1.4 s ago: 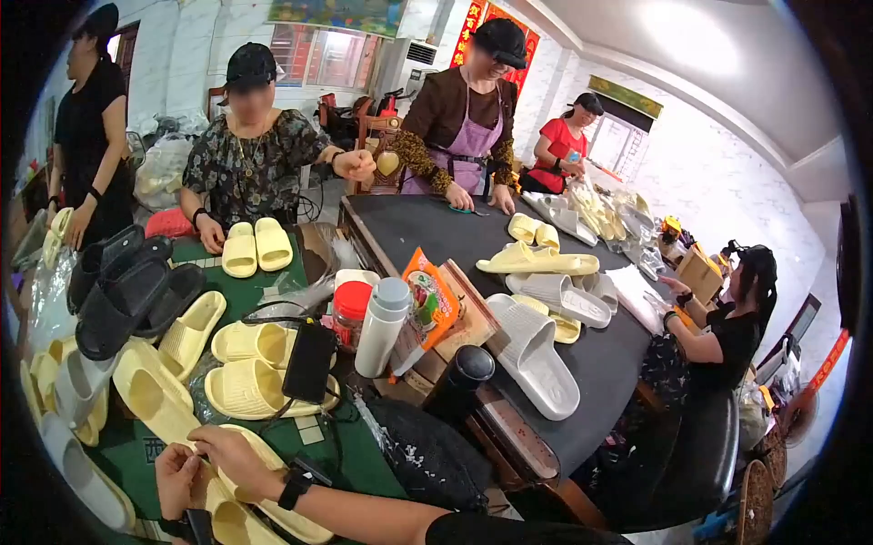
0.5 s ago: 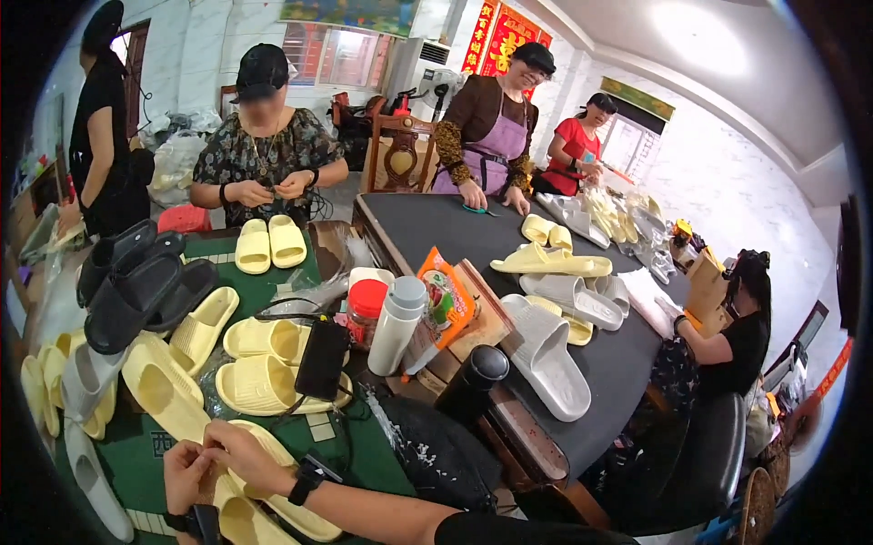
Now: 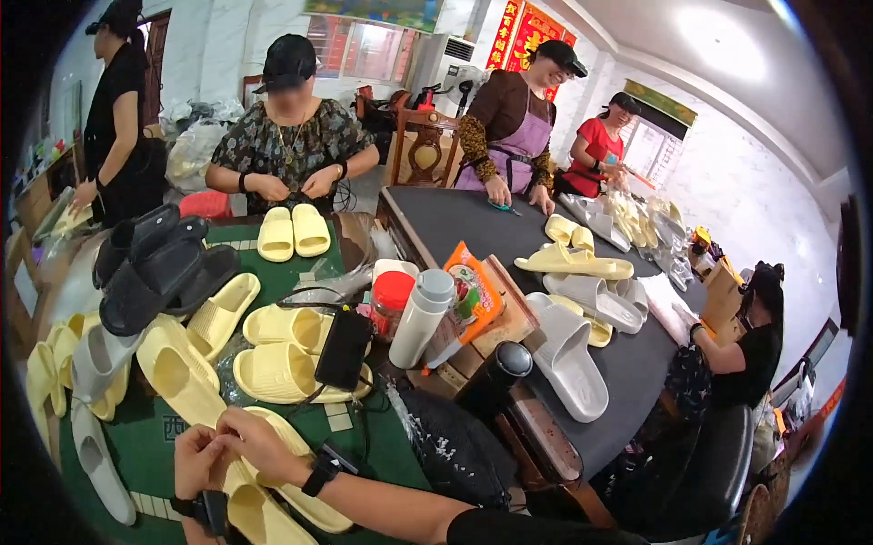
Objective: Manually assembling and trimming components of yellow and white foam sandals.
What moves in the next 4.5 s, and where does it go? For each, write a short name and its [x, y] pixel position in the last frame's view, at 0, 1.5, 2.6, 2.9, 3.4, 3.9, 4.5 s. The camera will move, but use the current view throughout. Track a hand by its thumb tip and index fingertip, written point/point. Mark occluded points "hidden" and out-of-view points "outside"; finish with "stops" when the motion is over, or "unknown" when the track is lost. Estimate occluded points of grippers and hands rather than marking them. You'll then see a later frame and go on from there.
left hand: [222, 442]/[219, 442] [228, 440]/[227, 441] [230, 444]/[227, 445] [229, 434]/[229, 433] [237, 432]/[239, 432] [230, 433]/[230, 432] [225, 440]/[224, 438]
right hand: [225, 440]/[226, 431] [227, 439]/[227, 432] [224, 446]/[228, 440] [237, 429]/[235, 427] [247, 405]/[243, 405] [231, 432]/[229, 428] [224, 435]/[228, 433]

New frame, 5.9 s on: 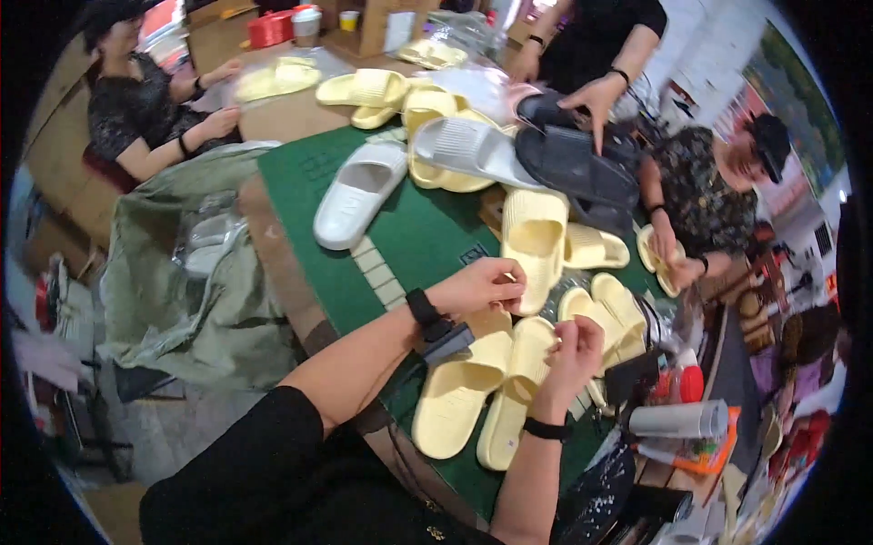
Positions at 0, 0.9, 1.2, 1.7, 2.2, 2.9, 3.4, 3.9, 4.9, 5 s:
pair of yellow foam sandals: [484, 388] [484, 388] [498, 374] [496, 384] [363, 177] [348, 199] stops
white foam sandal: outside outside outside outside outside outside outside [724, 541] [430, 386] [423, 381]
left hand: [522, 290]/[521, 293] [532, 314]/[533, 298] [537, 370]/[531, 333] [518, 365]/[516, 342] [461, 247]/[454, 198] [442, 356]/[467, 322] unknown
right hand: [568, 326]/[572, 320] [674, 412]/[635, 425] [683, 442]/[646, 448] [660, 431]/[617, 444] [643, 439]/[607, 446] unknown

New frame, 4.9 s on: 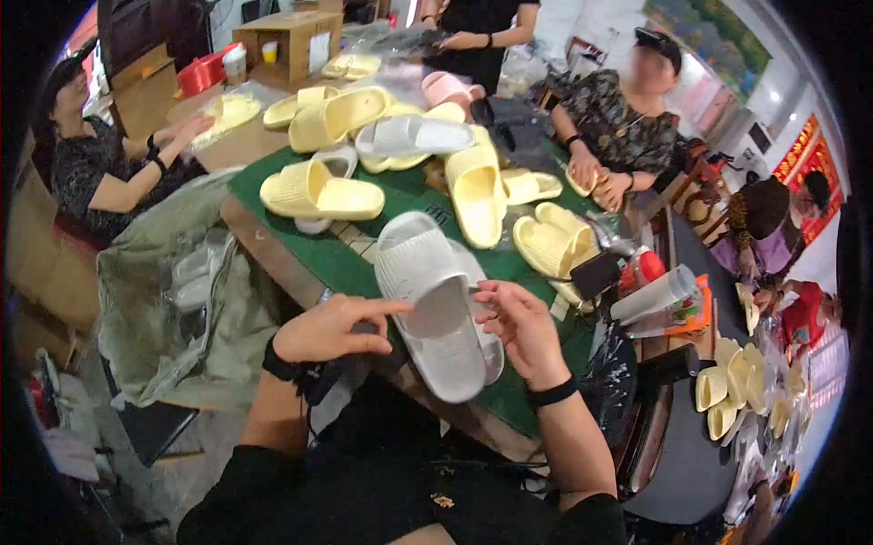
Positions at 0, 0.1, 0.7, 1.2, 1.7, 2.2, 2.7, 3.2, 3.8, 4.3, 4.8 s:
white foam sandal: [430, 307] [423, 303] [396, 296] [441, 302] [460, 319] [465, 309] stops
white foam sandal: [477, 320] [470, 311] [462, 311] [494, 307] [522, 306] stops
thin clear plastic tie: hidden hidden hidden hidden hidden [505, 388] [478, 394] [454, 368] [466, 383] [460, 387] [480, 350]
left hand: [385, 350]/[409, 307] [383, 343]/[403, 301] [416, 273]/[419, 223] [456, 268]/[457, 229] [484, 292]/[487, 255] [433, 294]/[437, 269] [429, 312]/[435, 290] [451, 358]/[465, 341] [444, 361]/[442, 356] [444, 362]/[442, 357] [451, 337]/[448, 333]
right hand: [503, 288]/[485, 286] [522, 288]/[502, 287] [506, 327]/[486, 333] [531, 283]/[513, 276] [583, 324]/[566, 322] [551, 387]/[535, 394] [524, 385]/[503, 387] [487, 369]/[468, 370] [515, 358]/[498, 363] [490, 383]/[480, 393] [520, 353]/[508, 367]

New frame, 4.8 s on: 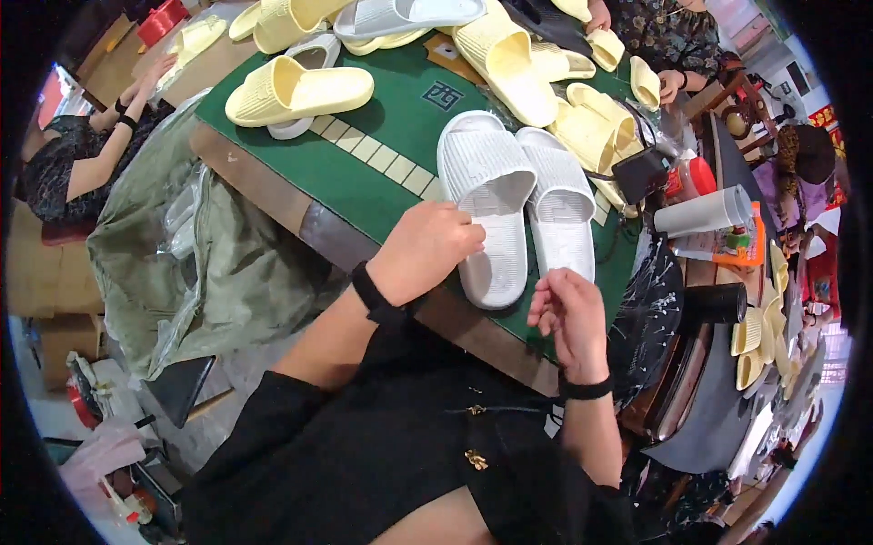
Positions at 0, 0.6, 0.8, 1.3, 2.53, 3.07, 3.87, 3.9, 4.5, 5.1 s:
thin clear plastic tie: [507, 266] [472, 133] [460, 122] hidden hidden hidden hidden hidden [522, 116] [520, 129]
left hand: [472, 249]/[468, 244] [451, 139]/[449, 126] [447, 117]/[438, 110] [448, 125]/[439, 122] [471, 118]/[466, 113] [534, 123]/[536, 122] [521, 111]/[522, 110] [519, 109]/[520, 109] [506, 114]/[510, 108] [499, 131]/[499, 123]
right hand: [557, 271]/[541, 287] [551, 218]/[544, 235] [546, 216]/[539, 234] [559, 212]/[546, 218] [547, 207]/[538, 213] [542, 208]/[533, 218] [572, 206]/[569, 224] [582, 203]/[580, 219] [527, 125]/[529, 122] [540, 129]/[538, 130]

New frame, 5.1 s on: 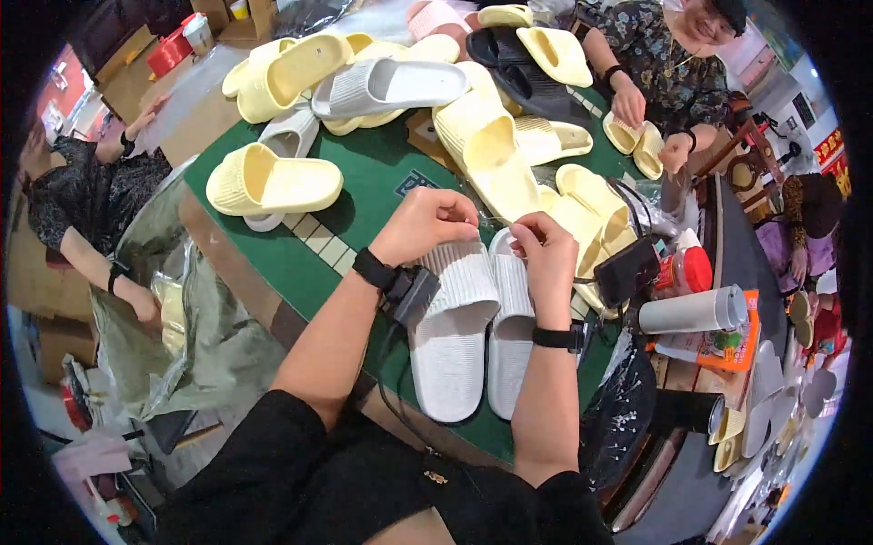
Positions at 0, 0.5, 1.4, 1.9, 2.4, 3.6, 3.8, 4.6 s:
right hand: [516, 229]/[515, 229] [529, 225]/[533, 224] [542, 214]/[541, 222] [504, 233]/[506, 230] [492, 235]/[495, 231] [477, 241]/[481, 238] [479, 245]/[483, 244] [496, 236]/[496, 235]

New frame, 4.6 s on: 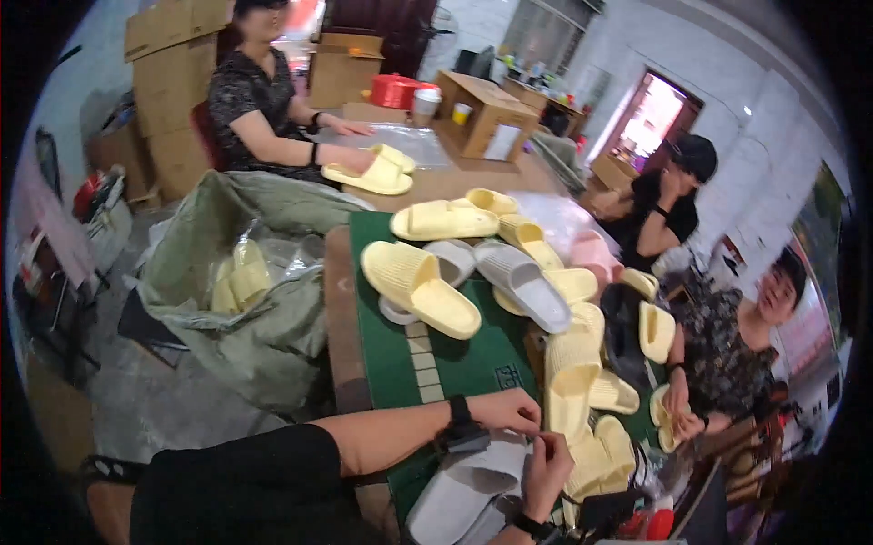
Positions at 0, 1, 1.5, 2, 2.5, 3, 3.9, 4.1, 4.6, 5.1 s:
thin clear plastic tie: hidden hidden [530, 434] [531, 435] [528, 435] [527, 434] [529, 417] stops
left hand: [537, 432]/[532, 433] [539, 438]/[537, 438] [525, 431]/[526, 431] [526, 430]/[528, 430] [521, 429]/[524, 429] [521, 430]/[525, 427] [515, 414]/[517, 414] stops

